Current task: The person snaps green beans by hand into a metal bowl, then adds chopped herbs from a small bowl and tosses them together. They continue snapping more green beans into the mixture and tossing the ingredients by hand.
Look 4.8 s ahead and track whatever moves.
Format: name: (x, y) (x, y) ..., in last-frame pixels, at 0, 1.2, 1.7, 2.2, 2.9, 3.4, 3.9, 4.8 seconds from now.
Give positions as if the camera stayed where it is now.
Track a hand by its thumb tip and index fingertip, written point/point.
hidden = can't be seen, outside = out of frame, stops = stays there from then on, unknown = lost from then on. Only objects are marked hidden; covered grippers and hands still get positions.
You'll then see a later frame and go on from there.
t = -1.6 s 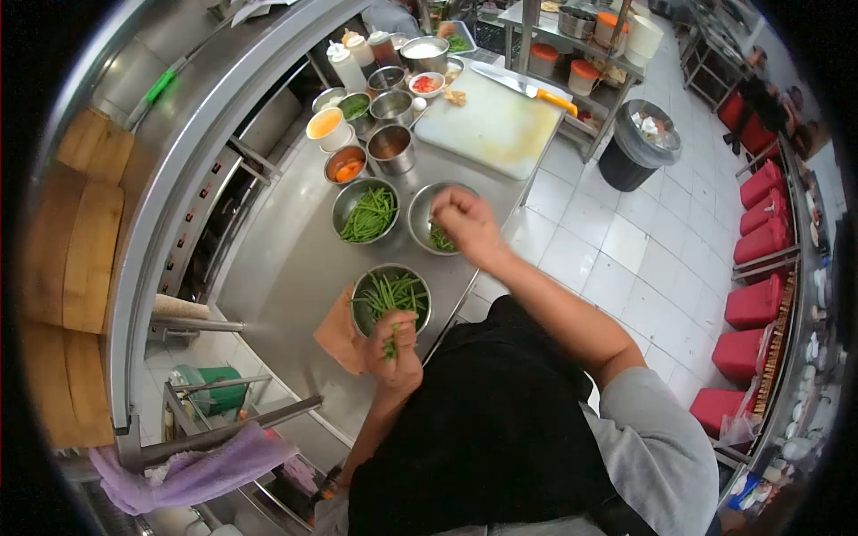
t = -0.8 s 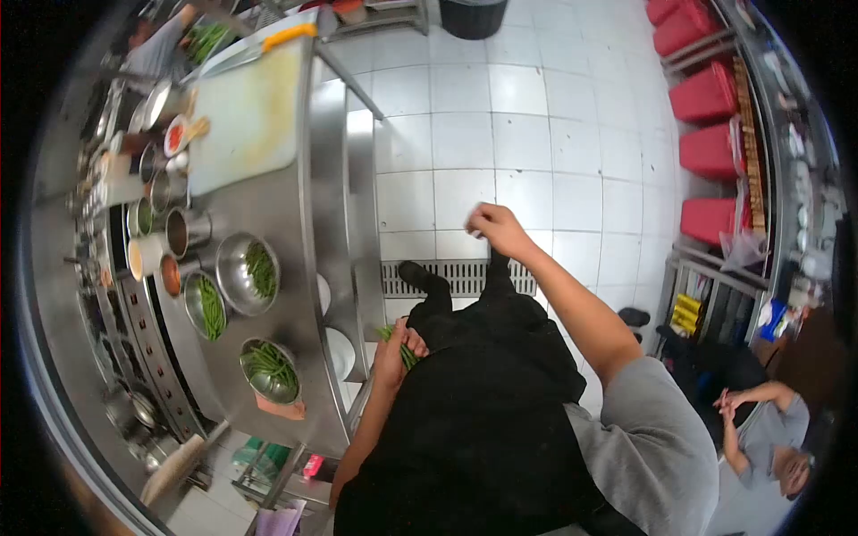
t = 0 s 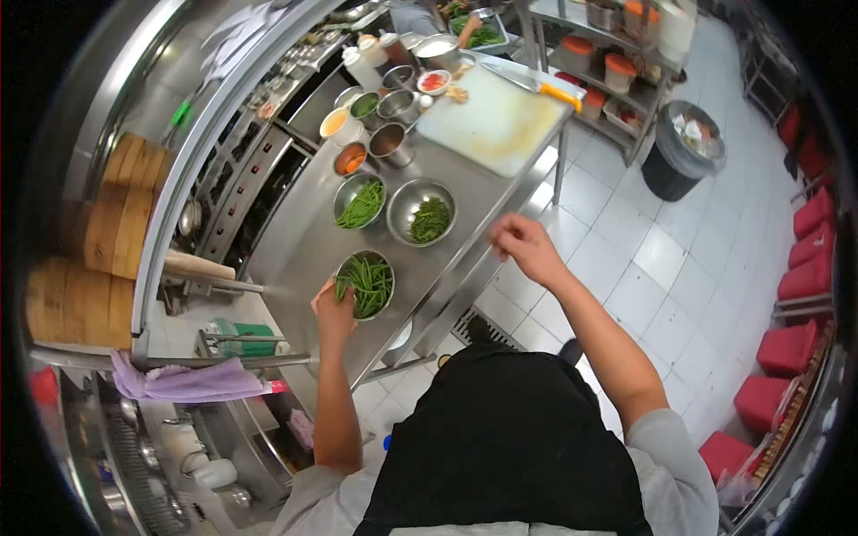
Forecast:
bunch of green beans: (342, 288) (354, 295) (317, 261) (331, 253) (300, 287) (350, 270) (337, 272) (330, 281)
left hand: (351, 288)/(351, 291) (363, 300)/(363, 302) (330, 252)/(336, 263) (329, 237)/(338, 247) (309, 271)/(319, 275) (354, 268)/(354, 270) (342, 268)/(340, 264) (336, 274)/(339, 276)
right hand: (500, 241)/(495, 242) (370, 296)/(373, 286) (375, 244)/(365, 249) (368, 255)/(361, 261) (361, 264)/(363, 274) (395, 214)/(393, 207) (344, 233)/(327, 228) (361, 229)/(360, 234)

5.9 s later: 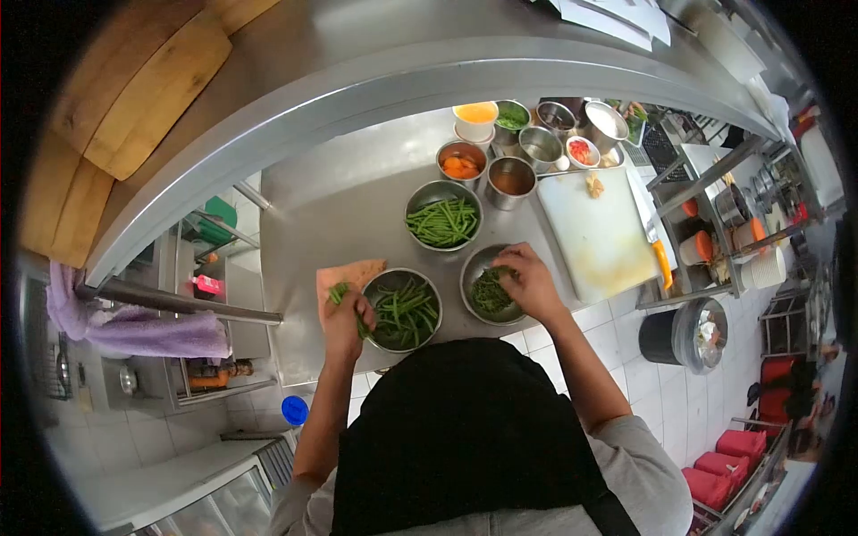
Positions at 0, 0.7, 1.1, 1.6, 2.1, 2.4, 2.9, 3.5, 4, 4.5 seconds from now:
bunch of green beans: (349, 304) (410, 299) (390, 292) (407, 299) (363, 289) (367, 288) (361, 299) (416, 324) (400, 318) (389, 301)
left hand: (356, 286)/(360, 297) (410, 305)/(405, 294) (404, 298)/(405, 301) (416, 304)/(413, 297) (371, 274)/(382, 276) (365, 274)/(376, 271) (372, 287)/(382, 291) (419, 337)/(410, 329) (401, 332)/(399, 327) (407, 309)/(406, 316)
right hand: (505, 275)/(499, 264) (484, 299)/(486, 287) (458, 291)/(451, 279) (434, 299)/(436, 290) (448, 278)/(435, 281) (420, 307)/(408, 307) (466, 271)/(465, 269) (475, 306)/(471, 285) (432, 326)/(426, 316) (449, 287)/(440, 287)

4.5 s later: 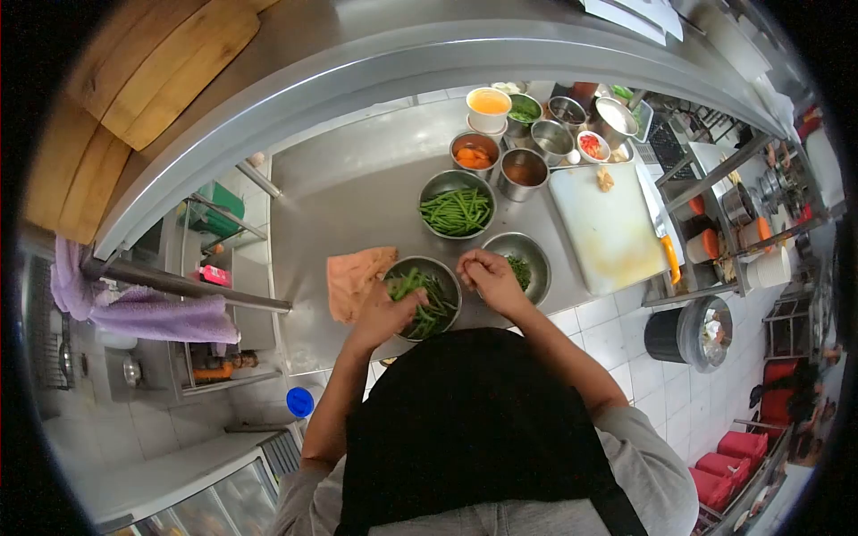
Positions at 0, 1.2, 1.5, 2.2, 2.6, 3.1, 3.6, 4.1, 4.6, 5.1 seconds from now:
bunch of green beans: (404, 287) (432, 305) (415, 288) (415, 290) (388, 266) (400, 279) (424, 304) (420, 290) (423, 295) (391, 280)
left hand: (421, 294)/(420, 302) (426, 313)/(422, 303) (422, 296)/(417, 292) (419, 297)/(411, 292) (407, 266)/(410, 275) (414, 270)/(420, 276) (429, 314)/(417, 306) (426, 302)/(421, 297) (434, 308)/(428, 310) (412, 279)/(409, 285)
right hand: (463, 274)/(454, 274) (515, 281)/(516, 274) (496, 285)/(494, 274) (446, 298)/(450, 292) (452, 279)/(441, 282) (454, 280)/(451, 283) (520, 283)/(511, 267) (457, 298)/(450, 285) (460, 287)/(461, 283) (429, 305)/(421, 306)

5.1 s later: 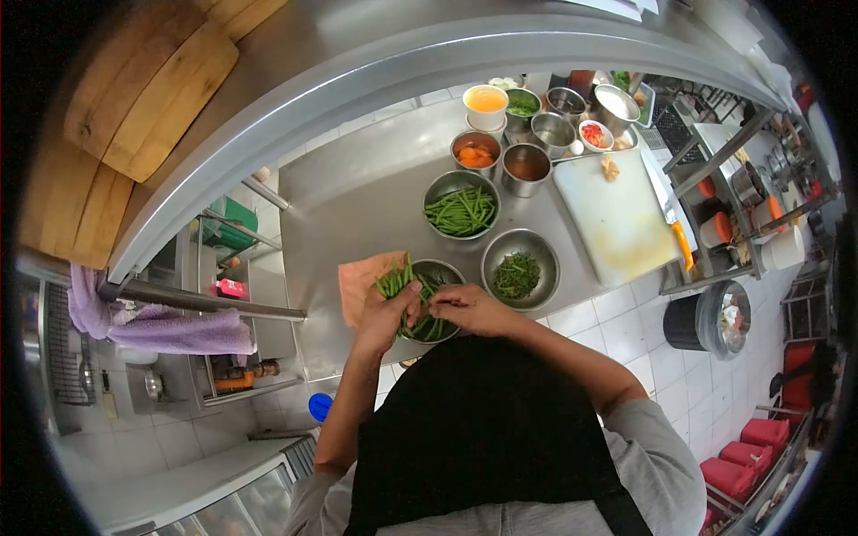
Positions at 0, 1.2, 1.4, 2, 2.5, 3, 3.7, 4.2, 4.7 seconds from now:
bunch of green beans: (397, 284) (442, 301) (438, 305) (399, 287) (394, 287) (437, 299) (431, 291) (401, 276) (375, 273)
left hand: (417, 282)/(415, 288) (447, 310)/(441, 303) (442, 313)/(437, 308) (414, 285)/(418, 286) (408, 283)/(413, 281) (437, 306)/(428, 301) (441, 302)/(432, 300) (416, 274)/(415, 272) (379, 250)/(382, 253)
right hand: (436, 307)/(429, 308) (497, 288)/(489, 278) (471, 302)/(462, 291) (461, 295)/(449, 297) (473, 277)/(466, 278) (521, 284)/(518, 258) (458, 296)/(454, 288) (449, 306)/(440, 311) (510, 274)/(501, 261)

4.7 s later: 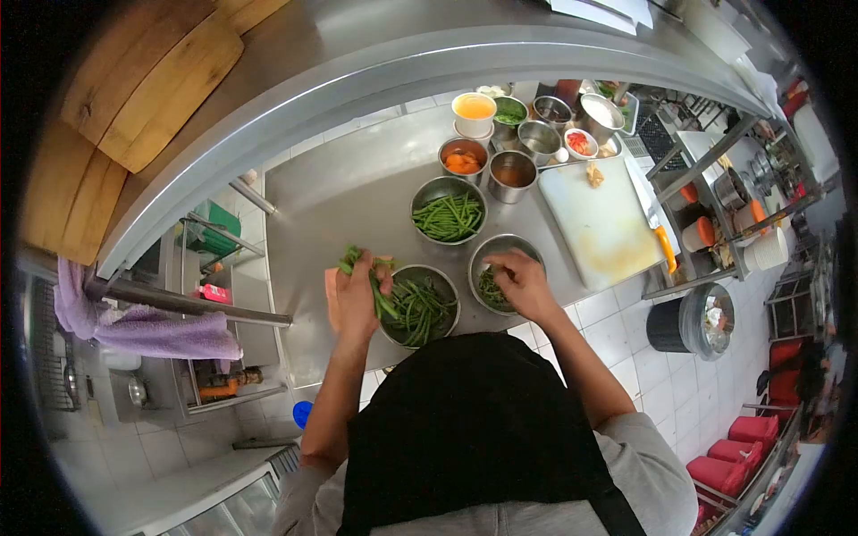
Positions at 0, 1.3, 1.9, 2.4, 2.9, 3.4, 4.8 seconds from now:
small bunch of green beans: hidden (425, 291) (440, 296) (431, 284) (420, 280) (399, 269) (441, 295)
left hand: (370, 254)/(372, 257) (419, 299)/(425, 290) (427, 302)/(427, 293) (435, 286)/(435, 286) (410, 272)/(420, 270) (415, 273)/(424, 271) (441, 300)/(445, 302)
right hand: (498, 278)/(489, 266) (464, 295)/(461, 290) (464, 297)/(459, 289) (483, 262)/(473, 260) (452, 300)/(446, 300) (477, 262)/(471, 270) (458, 296)/(455, 287)

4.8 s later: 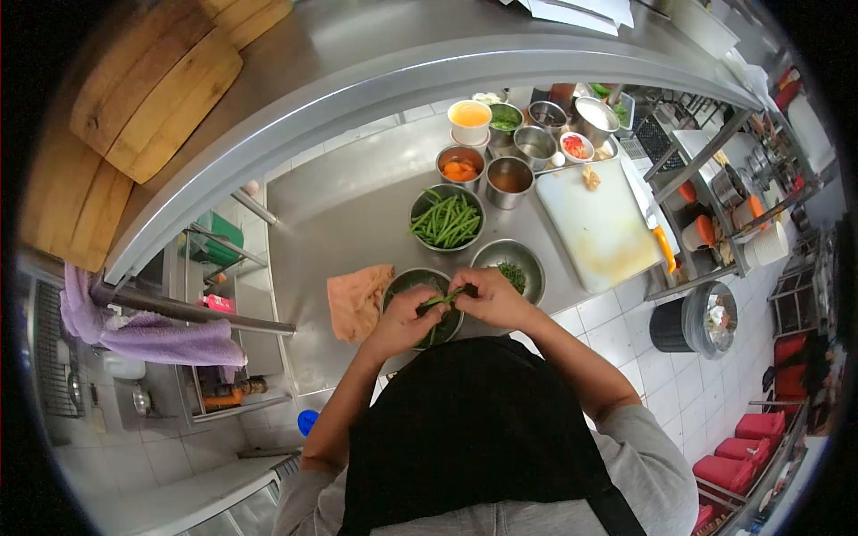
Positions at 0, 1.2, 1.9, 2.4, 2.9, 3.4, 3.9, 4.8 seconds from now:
small bunch of green beans: (440, 300) (420, 300) (410, 278) (406, 278) (407, 253) (438, 205) hidden hidden
left hand: (441, 305)/(444, 308) (429, 301)/(436, 306) (405, 275)/(410, 270) (398, 271)/(402, 266) (404, 241)/(414, 243) (440, 207)/(430, 199) (431, 323)/(418, 315) (409, 319)/(415, 322)
right hand: (457, 301)/(453, 293) (467, 282)/(455, 289) (451, 285)/(444, 295) (439, 297)/(427, 298) (492, 272)/(482, 277) (517, 273)/(506, 277) (510, 279)/(506, 261) (451, 308)/(440, 293)

